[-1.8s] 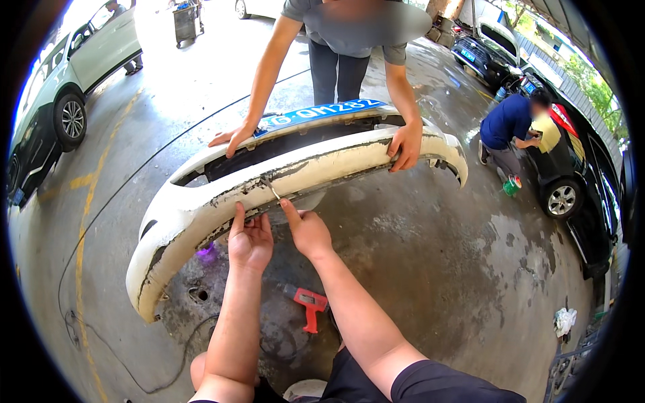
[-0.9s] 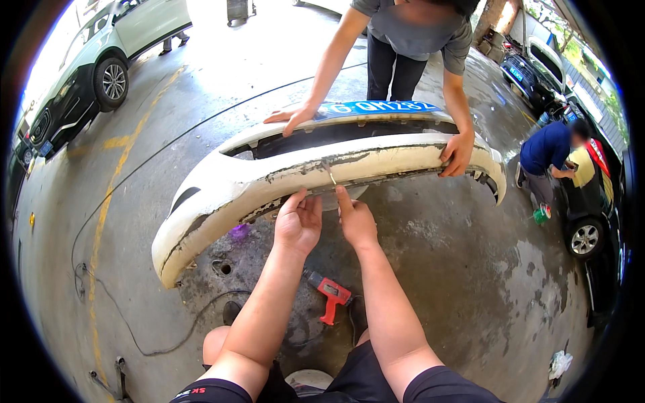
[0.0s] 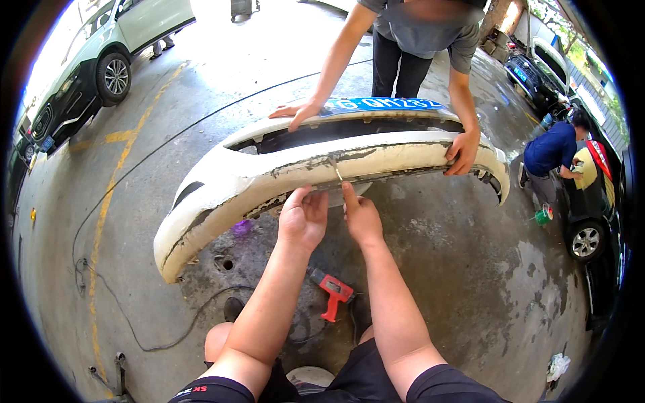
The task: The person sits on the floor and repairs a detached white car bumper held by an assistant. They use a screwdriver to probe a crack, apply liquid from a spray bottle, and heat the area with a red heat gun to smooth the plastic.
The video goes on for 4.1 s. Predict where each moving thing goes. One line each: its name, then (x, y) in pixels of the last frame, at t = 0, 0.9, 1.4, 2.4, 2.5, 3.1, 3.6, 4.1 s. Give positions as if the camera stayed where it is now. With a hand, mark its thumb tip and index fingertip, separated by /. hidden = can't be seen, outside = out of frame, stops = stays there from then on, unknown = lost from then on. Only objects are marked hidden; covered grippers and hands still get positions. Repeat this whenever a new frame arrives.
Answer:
blue-handled screwdriver: (342, 180) (343, 181) (343, 181) (343, 180) (342, 181) (345, 190) (350, 197) (348, 195)
left hand: (306, 184)/(308, 179) (304, 179)/(308, 175) (301, 173)/(308, 175) (300, 169)/(306, 171) (300, 168)/(305, 171) (310, 176)/(310, 172) stops
right hand: (345, 185)/(347, 213) (347, 183)/(345, 216) (348, 184)/(347, 215) (346, 185)/(346, 213) (346, 186)/(345, 214) (349, 201)/(344, 208) stops

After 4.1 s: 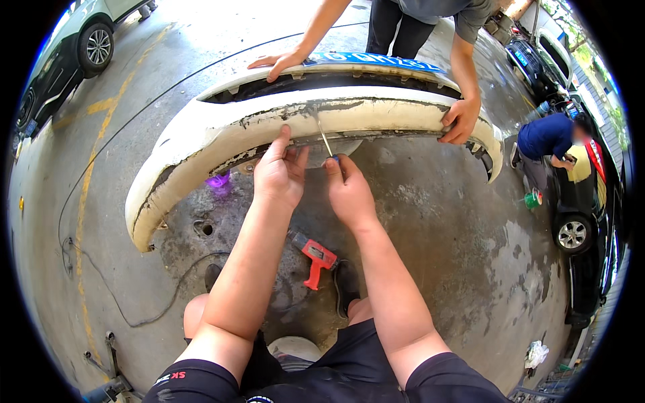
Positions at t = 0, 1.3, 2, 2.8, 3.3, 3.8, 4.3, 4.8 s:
left hand: (284, 128)/(284, 130) (283, 125)/(282, 129) (284, 126)/(283, 130) (283, 125)/(283, 129) (283, 124)/(284, 130) (284, 128)/(286, 132) (283, 144)/(283, 141) (283, 142)/(282, 142)

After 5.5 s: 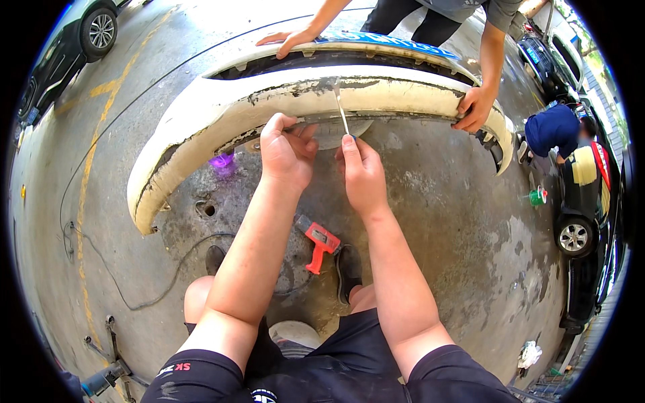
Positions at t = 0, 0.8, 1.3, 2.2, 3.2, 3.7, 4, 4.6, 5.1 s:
blue-handled screwdriver: (347, 131) (344, 128) (336, 134) (331, 132) (324, 131) stops
purple spray bottle: (223, 163) (223, 163) (242, 159) hidden (570, 245) (562, 241) (549, 231) (543, 226) (542, 226)
left hand: (288, 117)/(295, 112) (279, 164)/(281, 161) (226, 130)/(235, 137) (492, 326)/(486, 288) (468, 158)/(461, 171) (470, 155)/(463, 171) (474, 153)/(468, 168) stops
right hand: (345, 140)/(339, 157) (340, 139)/(338, 153) (336, 146)/(338, 160) (332, 140)/(327, 146) (325, 140)/(321, 146) stops

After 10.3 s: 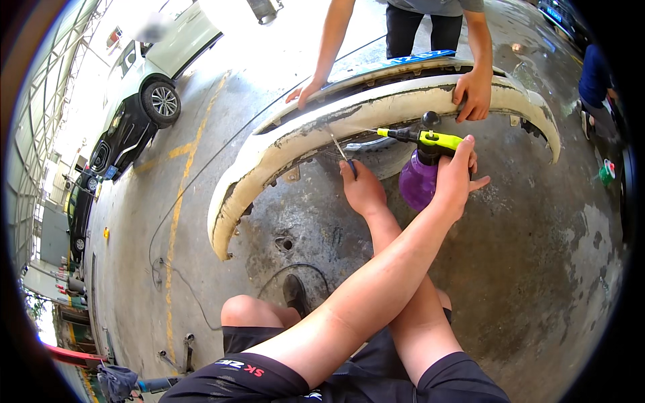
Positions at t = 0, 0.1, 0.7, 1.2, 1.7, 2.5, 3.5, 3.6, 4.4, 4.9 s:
blue-handled screwdriver: (345, 157) (343, 157) (345, 158) (342, 156) (340, 157) (344, 153) (339, 155) (339, 151) (344, 151) (366, 149)
purple spray bottle: (422, 172) (420, 172) (420, 172) (401, 175) (259, 250) (306, 211) (293, 211) stops
red heat gun: hidden hidden (373, 254) (373, 254) (373, 254) (373, 254) (366, 243) (362, 240) (250, 232) (251, 211)
left hand: (470, 140)/(468, 158) (469, 140)/(468, 157) (470, 139)/(469, 158) (458, 144)/(459, 164) (233, 277)/(260, 308) (301, 214)/(301, 217) (390, 279)/(378, 274) (387, 279)/(376, 276) (297, 237)/(300, 217) (316, 230)/(324, 217)
right hand: (343, 164)/(347, 174) (343, 164)/(346, 173) (343, 164)/(347, 174) (340, 164)/(344, 174) (338, 164)/(345, 172) (338, 159)/(346, 175) (335, 162)/(343, 178) (337, 161)/(343, 176) (342, 159)/(349, 168) (364, 156)/(373, 168)

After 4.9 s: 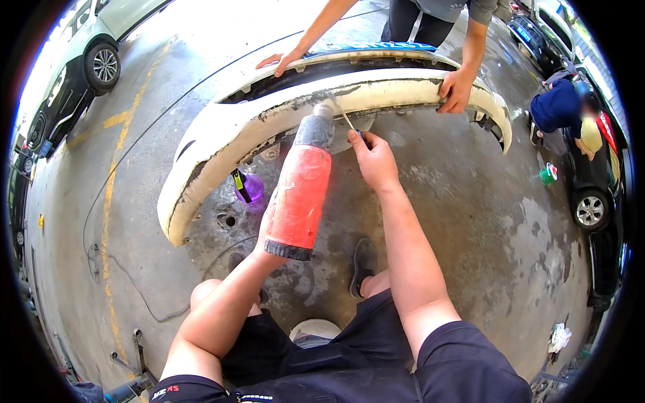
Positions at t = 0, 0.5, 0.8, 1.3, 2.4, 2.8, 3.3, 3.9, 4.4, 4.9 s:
red heat gun: (301, 189) (316, 174) (313, 173) (309, 169) (303, 166) (305, 167) (307, 169) (307, 168) (318, 187) (309, 183)
left hand: (299, 207)/(304, 193) (321, 206)/(317, 191) (308, 197)/(312, 183) (294, 189)/(309, 181) (308, 193)/(314, 183) unknown

